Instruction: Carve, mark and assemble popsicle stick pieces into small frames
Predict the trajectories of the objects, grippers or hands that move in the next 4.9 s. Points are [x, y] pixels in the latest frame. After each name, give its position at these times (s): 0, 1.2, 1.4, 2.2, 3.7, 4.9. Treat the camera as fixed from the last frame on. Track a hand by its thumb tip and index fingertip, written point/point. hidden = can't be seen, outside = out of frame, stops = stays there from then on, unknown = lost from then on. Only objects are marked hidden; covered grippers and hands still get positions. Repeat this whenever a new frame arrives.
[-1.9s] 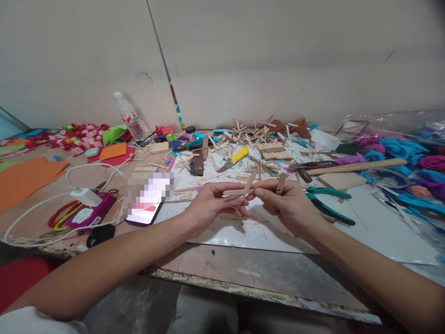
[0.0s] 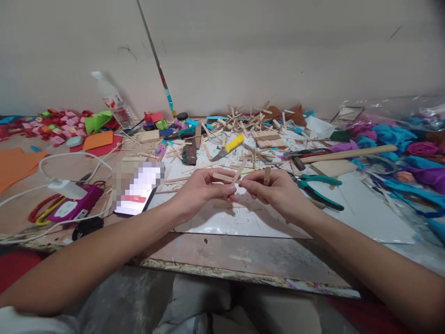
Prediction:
crossed popsicle stick frame: [236, 180] [232, 171] [233, 171] [230, 170] [241, 187] [240, 184]
left hand: [240, 189]/[239, 179] [232, 175]/[229, 169] [233, 175]/[227, 169] [233, 173]/[221, 173] [239, 187]/[239, 196] [238, 186]/[234, 184]
right hand: [239, 181]/[242, 191] [257, 178]/[251, 182] [259, 180]/[253, 184] [243, 181]/[241, 194] [246, 199]/[249, 213] [240, 192]/[251, 208]

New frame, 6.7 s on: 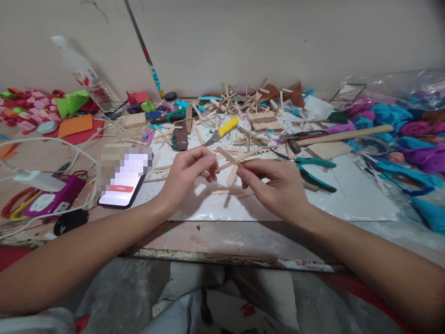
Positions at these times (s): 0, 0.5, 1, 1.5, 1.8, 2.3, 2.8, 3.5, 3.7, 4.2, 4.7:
crossed popsicle stick frame: [236, 163] [232, 166] [231, 165] [237, 163] [239, 171] [241, 164] [235, 166] [242, 171] [243, 170] [241, 177] [239, 183]
left hand: [220, 158]/[219, 170] [242, 177]/[225, 197] [236, 175]/[228, 193] [233, 175]/[220, 157] [231, 177]/[234, 165] [226, 166]/[227, 161] [237, 176]/[229, 193] [238, 180]/[228, 195] [234, 180]/[220, 167] [232, 180]/[241, 173] [230, 183]/[243, 180]
right hand: [237, 171]/[239, 184] [237, 174]/[232, 176] [237, 177]/[233, 180] [242, 174]/[234, 177] [250, 175]/[235, 174] [243, 172]/[239, 178] [241, 176]/[243, 186] [249, 180]/[246, 185] [250, 177]/[251, 186] [253, 180]/[239, 185] [243, 180]/[243, 196]

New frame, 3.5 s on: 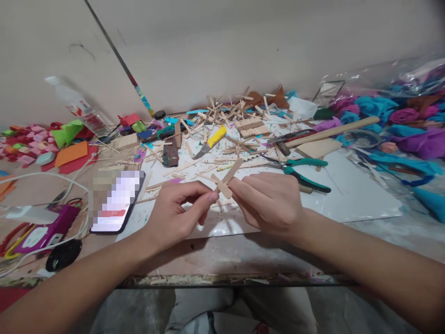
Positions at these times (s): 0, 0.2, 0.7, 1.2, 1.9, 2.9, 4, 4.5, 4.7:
crossed popsicle stick frame: [224, 185] [223, 184] [221, 192] [219, 198] [221, 208] [224, 221] [219, 187] stops
left hand: [219, 194]/[213, 210] [216, 195]/[199, 184] [214, 196]/[218, 189] [212, 199]/[221, 196] [213, 203]/[217, 206] [220, 220]/[221, 222] [215, 190]/[218, 187] [215, 191]/[218, 195] [218, 195]/[220, 198]
right hand: [230, 193]/[231, 198] [230, 191]/[235, 199] [232, 195]/[222, 200] [222, 196]/[226, 211] [224, 195]/[224, 200] [216, 213]/[226, 211] [220, 180]/[225, 182] [216, 194]/[221, 202] [216, 192]/[224, 204]

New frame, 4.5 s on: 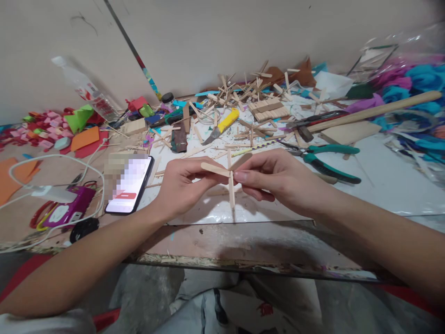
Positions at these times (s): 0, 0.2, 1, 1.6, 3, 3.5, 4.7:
crossed popsicle stick frame: [230, 174] [231, 176] [230, 171] [231, 172] [230, 164] [226, 166] [227, 169]
left hand: [227, 178]/[231, 181] [230, 181]/[232, 184] [222, 175]/[229, 176] [225, 173]/[231, 176] [225, 169]/[223, 161] [229, 170]/[220, 163] [223, 176]/[218, 190]
right hand: [229, 180]/[233, 189] [229, 178]/[237, 191] [232, 174]/[233, 186] [235, 175]/[230, 185] [235, 167]/[231, 174] [230, 168]/[233, 179] [226, 174]/[228, 184]

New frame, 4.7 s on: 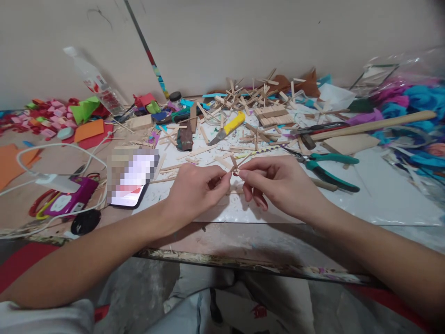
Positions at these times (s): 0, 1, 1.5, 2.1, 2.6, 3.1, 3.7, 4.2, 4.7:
crossed popsicle stick frame: [236, 169] [239, 165] [237, 167] [236, 162] [236, 165] [236, 175] [234, 177] [236, 180] [237, 179]
left hand: [231, 176]/[224, 190] [229, 169]/[229, 175] [227, 172]/[227, 175] [227, 170]/[227, 172] [231, 177]/[228, 180] [229, 171]/[238, 173] [232, 176]/[239, 179] [236, 184]/[242, 180] [234, 180]/[236, 175]
right hand: [235, 174]/[236, 184] [243, 167]/[241, 170] [233, 173]/[234, 185] [233, 176]/[237, 187] [235, 169]/[243, 188] [239, 173]/[242, 189] [239, 175]/[251, 196] [235, 174]/[252, 197] [241, 174]/[253, 196]

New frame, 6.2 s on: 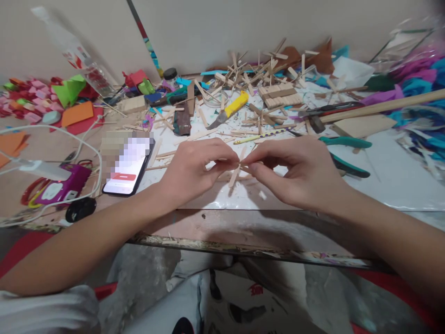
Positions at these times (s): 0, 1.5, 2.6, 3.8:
crossed popsicle stick frame: [236, 171] [244, 176] [237, 176] [241, 157]
left hand: [230, 163]/[239, 168] [239, 177]/[245, 173] [240, 166]/[246, 164] [240, 163]/[241, 157]
right hand: [253, 169]/[247, 176] [252, 172]/[246, 184] [246, 176]/[235, 184] [247, 164]/[239, 168]

